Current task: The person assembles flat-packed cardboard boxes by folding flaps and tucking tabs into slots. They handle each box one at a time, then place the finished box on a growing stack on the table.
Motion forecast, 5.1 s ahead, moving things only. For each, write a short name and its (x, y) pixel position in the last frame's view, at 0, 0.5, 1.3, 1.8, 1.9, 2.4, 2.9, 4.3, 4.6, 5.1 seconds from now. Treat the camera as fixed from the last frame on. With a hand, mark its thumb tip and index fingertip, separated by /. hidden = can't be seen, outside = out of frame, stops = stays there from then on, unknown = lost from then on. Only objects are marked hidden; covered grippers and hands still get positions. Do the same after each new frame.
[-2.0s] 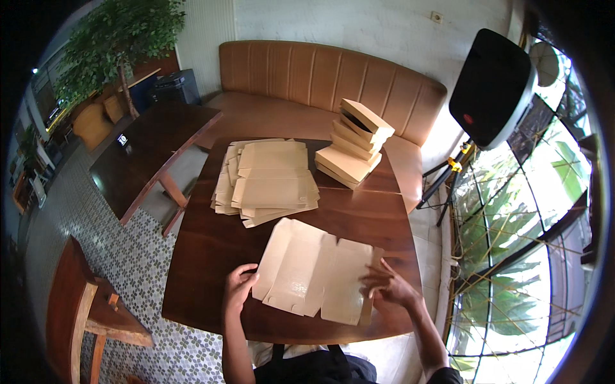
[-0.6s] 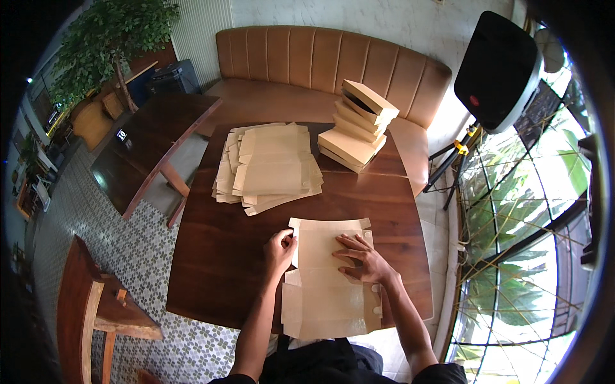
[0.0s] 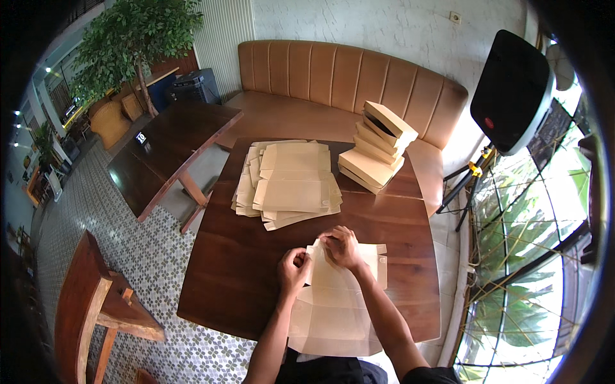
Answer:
right hand: (323, 240)/(322, 237) (324, 254)/(318, 250) (325, 247)/(327, 248) (324, 247)/(324, 247) (324, 249)/(324, 246) (321, 252)/(321, 251) (320, 252)/(322, 250) (319, 252)/(318, 250) (318, 252)/(317, 249) (320, 254)/(323, 262)

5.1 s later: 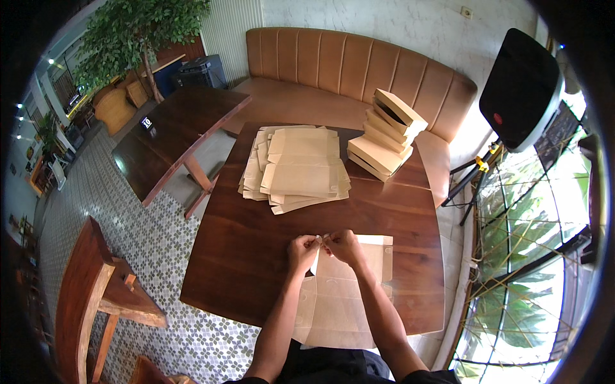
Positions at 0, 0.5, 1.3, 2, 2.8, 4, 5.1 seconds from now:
brown cardboard box blank: (342, 288) (340, 289) (340, 286) (345, 285) (350, 280) (354, 278) (358, 276)
right hand: (327, 240)/(329, 248) (323, 240)/(323, 244) (320, 241)/(318, 234) (317, 241)/(319, 233) (316, 250)/(314, 238) (317, 246)/(317, 243) (320, 241)/(319, 236)

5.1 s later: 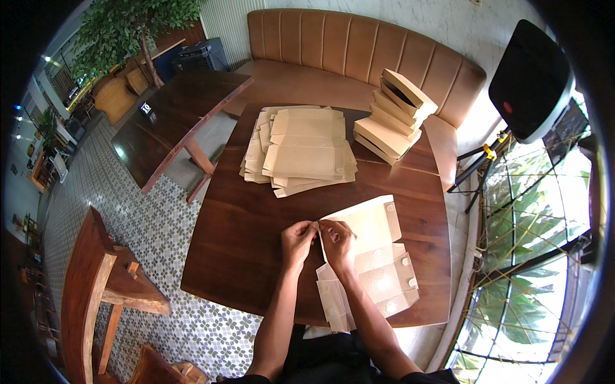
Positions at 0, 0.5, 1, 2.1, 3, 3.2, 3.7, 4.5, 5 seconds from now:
brown cardboard box blank: (363, 263) (364, 265) (365, 265) (364, 265) (362, 261) (363, 262) (361, 263) (352, 269) (351, 274)
left hand: (315, 223)/(318, 224) (317, 228)/(319, 228) (317, 228)/(319, 228) (318, 229)/(318, 229) (310, 229)/(302, 226) (313, 227)/(303, 226) (314, 226)/(303, 228) (373, 207)/(374, 197) (369, 218)/(374, 215)
right hand: (324, 226)/(323, 221) (327, 231)/(326, 230) (327, 232)/(328, 233) (325, 227)/(322, 229) (316, 227)/(315, 230) (318, 225)/(318, 232) (318, 226)/(320, 224) (380, 220)/(381, 219) (381, 220)/(376, 220)

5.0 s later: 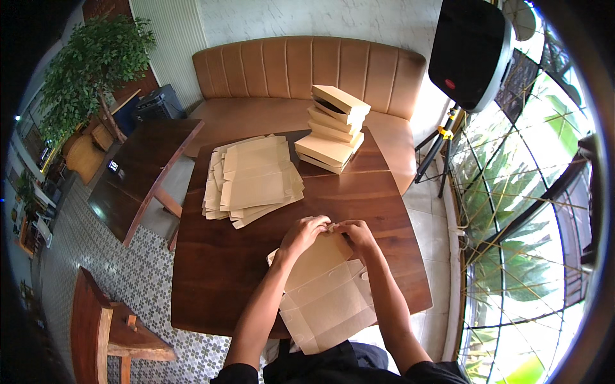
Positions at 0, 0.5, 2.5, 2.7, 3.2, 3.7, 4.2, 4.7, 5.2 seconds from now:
brown cardboard box blank: (322, 284) (321, 286) (313, 289) stops
left hand: (325, 228)/(329, 225) (323, 229)/(327, 224) (316, 230)/(319, 234) (310, 226)/(317, 232) (311, 228)/(317, 231) (309, 232)/(314, 233) stops
right hand: (338, 228)/(334, 229) (334, 229)/(332, 231) (321, 228)/(324, 232) (321, 228)/(324, 231) (320, 230)/(323, 232) (320, 231)/(323, 232) (317, 231)/(320, 236) stops

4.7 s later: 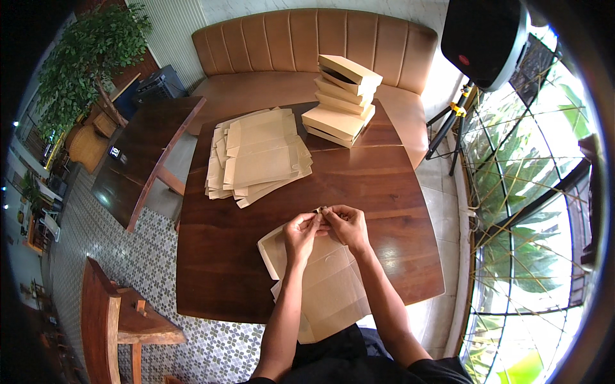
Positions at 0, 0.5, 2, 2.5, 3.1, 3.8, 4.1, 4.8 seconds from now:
left hand: (318, 215)/(320, 214) (316, 213)/(320, 213) (312, 211)/(318, 212) (309, 215)/(315, 215) (310, 218)/(310, 217) (309, 217)/(312, 218) (314, 219)/(317, 223) (317, 223)/(321, 227)
right hand: (326, 210)/(325, 214) (324, 210)/(326, 213) (320, 209)/(323, 211) (317, 211)/(321, 209) (320, 215)/(323, 213) (319, 216)/(320, 214) (317, 214)/(320, 214) (322, 222)/(327, 220)

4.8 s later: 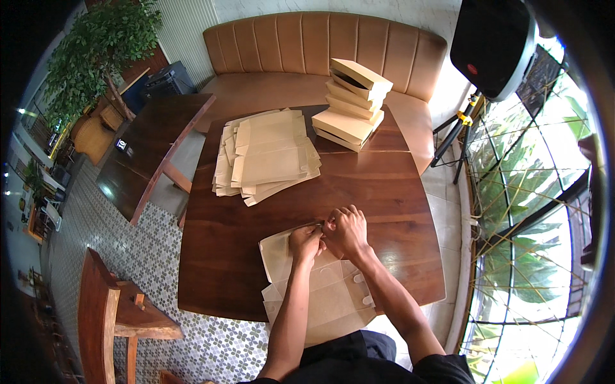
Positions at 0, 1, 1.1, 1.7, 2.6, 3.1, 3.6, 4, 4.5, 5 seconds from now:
brown cardboard box blank: (317, 281) (320, 268) (319, 268) (345, 239) (334, 234) (336, 237) (336, 236) (338, 236) (340, 243) (335, 259)
left hand: (323, 224)/(326, 229) (308, 210)/(312, 205) (306, 209)/(309, 205) (291, 215)/(289, 213) (276, 231)/(272, 230) (284, 256)/(282, 256) (289, 265)/(285, 258) (297, 202)/(292, 190) (302, 209)/(300, 204) (296, 212)/(301, 212)
right hand: (328, 224)/(333, 222) (317, 213)/(317, 208) (316, 212)/(315, 209) (301, 212)/(297, 211) (372, 193)/(379, 175) (390, 228)/(397, 219) (389, 229)/(396, 219) (389, 228)/(395, 222) (325, 198)/(321, 180) (321, 220)/(311, 218)

